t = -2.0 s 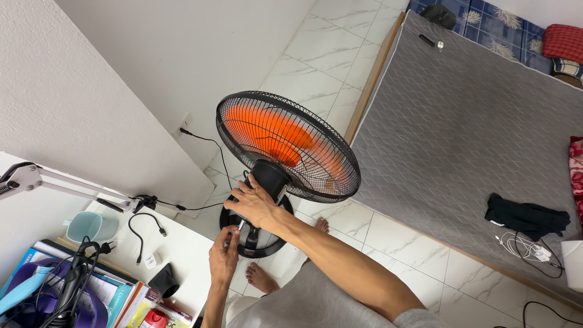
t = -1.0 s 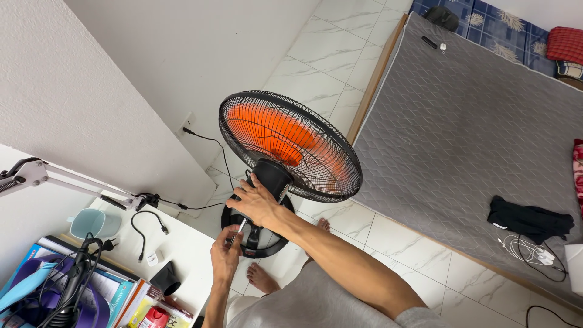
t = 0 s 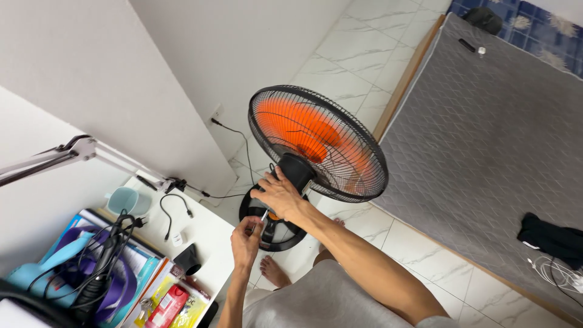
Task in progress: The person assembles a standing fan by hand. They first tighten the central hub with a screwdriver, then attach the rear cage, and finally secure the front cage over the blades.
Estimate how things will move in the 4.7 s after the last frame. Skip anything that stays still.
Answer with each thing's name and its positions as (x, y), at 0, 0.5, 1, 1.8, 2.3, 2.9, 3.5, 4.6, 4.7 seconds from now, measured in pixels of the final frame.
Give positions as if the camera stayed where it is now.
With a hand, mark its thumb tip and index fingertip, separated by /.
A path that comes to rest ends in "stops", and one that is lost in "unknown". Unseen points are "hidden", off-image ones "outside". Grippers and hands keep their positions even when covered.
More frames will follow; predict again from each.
silver metal nail clipper: (263, 218) (263, 219) (263, 219) (246, 239) (261, 221) (260, 220) (289, 177) (280, 191) (279, 191)
left hand: (262, 224)/(261, 222) (262, 225)/(262, 222) (260, 225)/(263, 222) (241, 242)/(246, 239) (262, 226)/(258, 221) (261, 223)/(257, 220) (297, 181)/(284, 177) (279, 196)/(280, 184) (278, 197)/(279, 185)
right hand: (279, 204)/(255, 193) (287, 213)/(257, 195) (285, 211)/(254, 195) (282, 213)/(252, 195) (285, 215)/(254, 196) (292, 204)/(295, 198) (296, 209)/(292, 212) (297, 212)/(297, 217) (296, 214)/(302, 207)

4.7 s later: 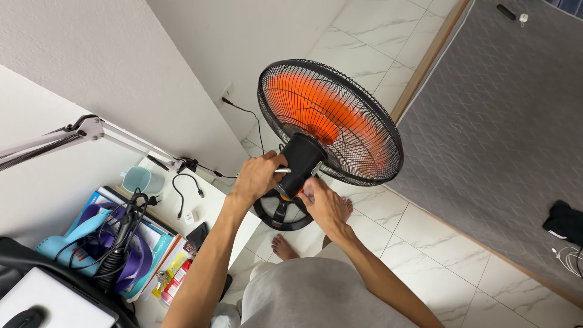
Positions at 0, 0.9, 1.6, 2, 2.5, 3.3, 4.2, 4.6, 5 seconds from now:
silver metal nail clipper: (281, 170) (261, 202) (286, 230) (286, 223) (296, 214) (280, 206) (235, 276) (236, 280) (233, 282)
left hand: (280, 177)/(282, 165) (272, 200)/(269, 208) (296, 229)/(293, 234) (287, 224)/(297, 222) (293, 222)/(295, 221) (286, 216)/(280, 215) (217, 290)/(211, 269) (221, 287)/(217, 280) (227, 287)/(225, 277)
right hand: (299, 195)/(306, 187) (274, 171)/(284, 161) (275, 175)/(284, 164) (283, 178)/(284, 165) (276, 175)/(288, 163) (278, 203)/(271, 212) (246, 274)/(261, 277) (257, 277)/(262, 278) (245, 289)/(247, 290)

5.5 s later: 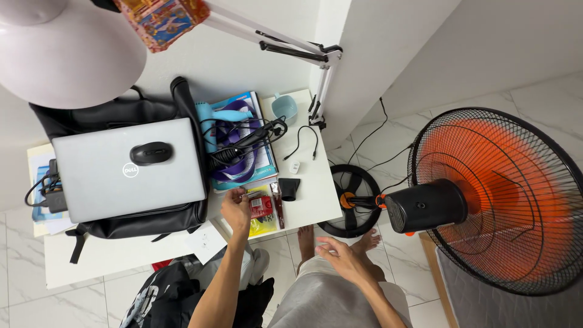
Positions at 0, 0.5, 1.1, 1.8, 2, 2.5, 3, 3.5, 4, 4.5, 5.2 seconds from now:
black standing fan with orange blades: (473, 202) (473, 202) (473, 202) (484, 203) (490, 206) (464, 200) (460, 199) (465, 201) (464, 198) (463, 195) (461, 193)
black plastic hair dryer nozzle: (289, 189) (289, 188) (339, 203) (460, 203) (470, 205) (457, 208) (447, 204) (443, 201) (451, 206) (430, 202) (445, 195)
left hand: (245, 196)/(243, 192) (297, 202)/(287, 179) (340, 217)/(327, 203) (434, 206)/(443, 185) (444, 208)/(448, 189) (430, 226)/(459, 192) (432, 206)/(439, 180) (436, 212)/(428, 185) (421, 212)/(453, 188) (432, 193)/(401, 192) (415, 205)/(440, 173)
right hand: (318, 249)/(317, 240) (318, 250)/(319, 240) (356, 232)/(355, 214) (483, 243)/(481, 225) (455, 232)/(468, 202) (410, 214)/(426, 191) (404, 209)/(428, 187) (406, 207)/(427, 194) (407, 207)/(431, 188) (408, 205)/(430, 190) (405, 204)/(430, 183)

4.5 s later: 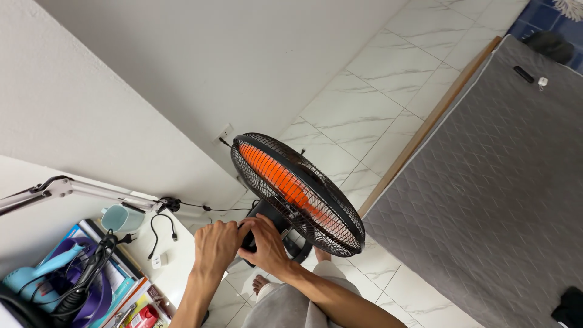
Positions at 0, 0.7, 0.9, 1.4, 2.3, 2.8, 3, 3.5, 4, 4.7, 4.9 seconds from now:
black plastic hair dryer nozzle: (247, 237) (238, 233) (240, 232) (236, 230) (237, 236) (240, 236) (236, 238) (241, 233) (241, 238) (239, 235) (235, 235)
left hand: (252, 224)/(231, 239) (228, 252)/(236, 211) (240, 245)/(231, 215) (240, 242)/(225, 218) (236, 256)/(233, 212) (244, 228)/(228, 242) (237, 255)/(238, 213) (250, 244)/(233, 230) (237, 235)/(235, 216) (241, 233)/(236, 213) (239, 246)/(235, 212)

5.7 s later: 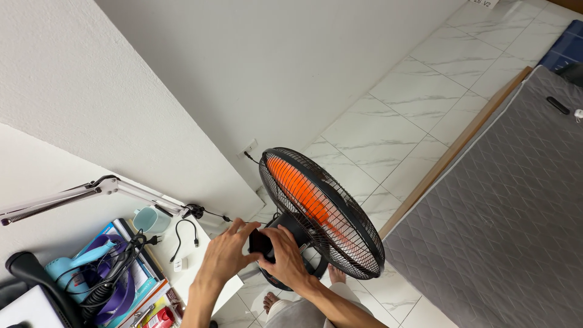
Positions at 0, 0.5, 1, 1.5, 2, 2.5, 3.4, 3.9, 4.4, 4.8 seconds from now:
black plastic hair dryer nozzle: (259, 242) (262, 240) (265, 242) (263, 237) (260, 236) (258, 240) (264, 241) (208, 255) (195, 288) (183, 298)
left hand: (258, 254)/(258, 221) (265, 239)/(260, 218) (266, 258)/(265, 230) (264, 240)/(259, 215) (259, 245)/(250, 228) (263, 245)/(245, 232) (256, 259)/(255, 218) (210, 270)/(195, 238) (209, 289)/(186, 291) (247, 257)/(240, 237)
right hand: (258, 256)/(263, 230) (261, 258)/(264, 229) (259, 257)/(264, 230) (258, 254)/(268, 227) (258, 257)/(265, 228) (259, 255)/(265, 228) (261, 254)/(264, 227) (263, 257)/(265, 232) (287, 275)/(290, 272) (280, 279)/(283, 281)

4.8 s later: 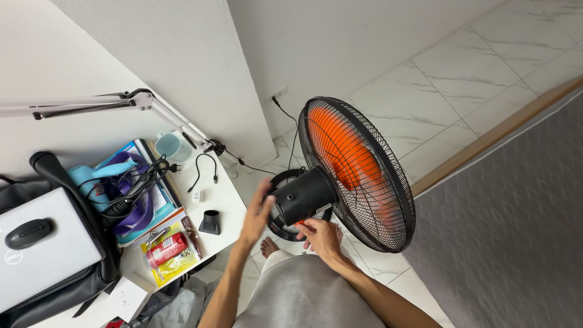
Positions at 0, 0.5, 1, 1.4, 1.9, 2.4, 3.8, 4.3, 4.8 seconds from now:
left hand: (272, 199)/(266, 180) (296, 206)/(289, 182) (293, 207)/(286, 182) (315, 184)/(311, 159) (386, 155)/(381, 141) (386, 146)/(378, 142) (384, 141)/(377, 140) stops
right hand: (298, 226)/(298, 229) (299, 228)/(302, 225) (295, 231)/(304, 228) (354, 206)/(382, 195) (357, 190)/(395, 161) (362, 188)/(394, 162) (365, 182)/(389, 168) (371, 179)/(385, 171) (375, 176)/(384, 175)

